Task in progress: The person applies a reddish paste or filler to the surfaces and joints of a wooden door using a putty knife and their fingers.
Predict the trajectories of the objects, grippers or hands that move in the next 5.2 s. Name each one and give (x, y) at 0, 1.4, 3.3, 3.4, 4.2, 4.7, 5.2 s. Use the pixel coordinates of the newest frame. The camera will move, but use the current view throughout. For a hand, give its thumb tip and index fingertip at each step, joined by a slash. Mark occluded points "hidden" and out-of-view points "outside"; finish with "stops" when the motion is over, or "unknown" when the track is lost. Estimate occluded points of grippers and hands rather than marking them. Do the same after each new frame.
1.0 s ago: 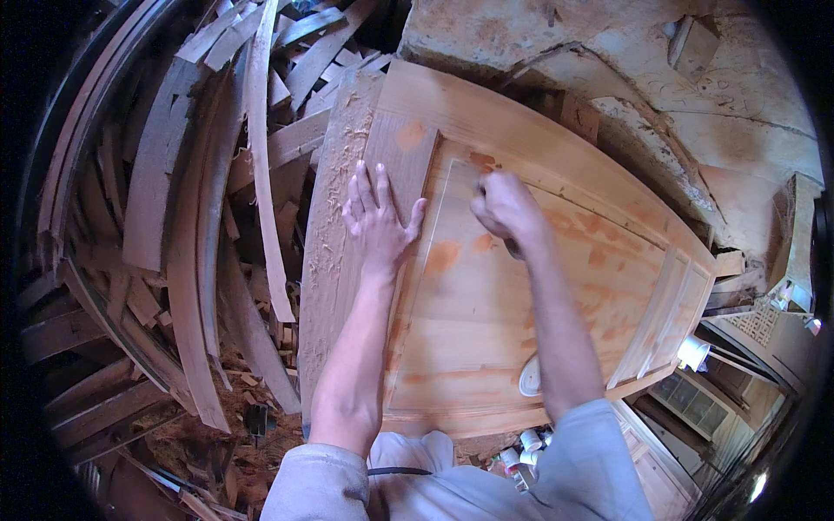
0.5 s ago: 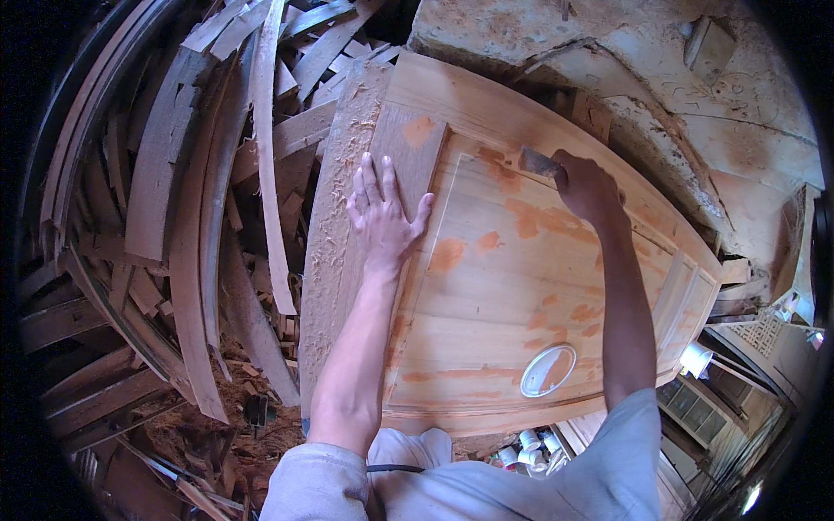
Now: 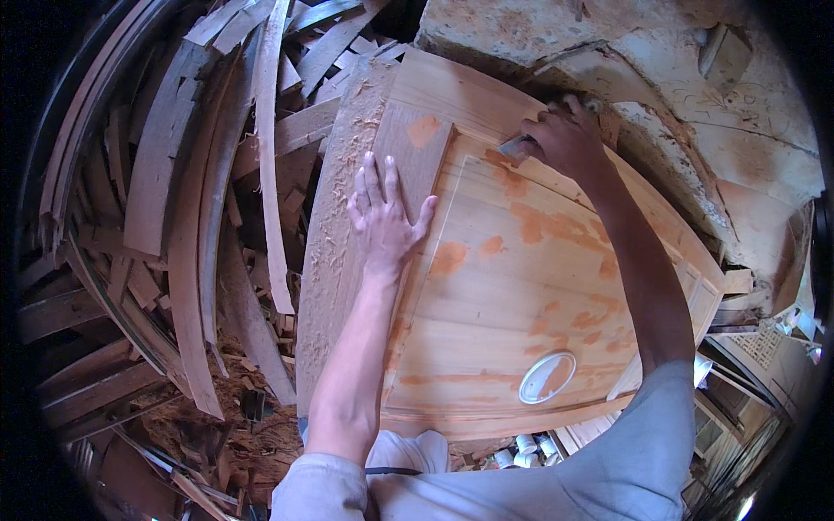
metal putty knife: (534, 138) (515, 134) (538, 137) (538, 138) (533, 131) (519, 127) (508, 133)
right hand: (527, 149)/(532, 133) (504, 156)/(509, 137) (524, 155)/(530, 135) (522, 153)/(527, 133) (518, 149)/(527, 129) (507, 148)/(515, 127) (501, 159)/(509, 138)

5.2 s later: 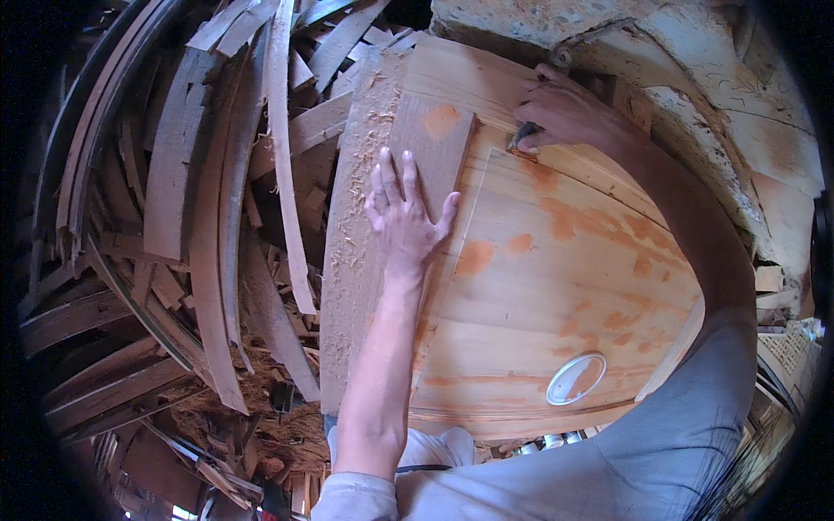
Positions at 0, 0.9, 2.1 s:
metal putty knife: (532, 120) (580, 155) (563, 441)
left hand: (454, 195)/(405, 153) (440, 187)/(391, 148) (385, 465)/(377, 455)
right hand: (526, 149)/(533, 126) (556, 165)/(575, 156) (562, 443)/(560, 440)

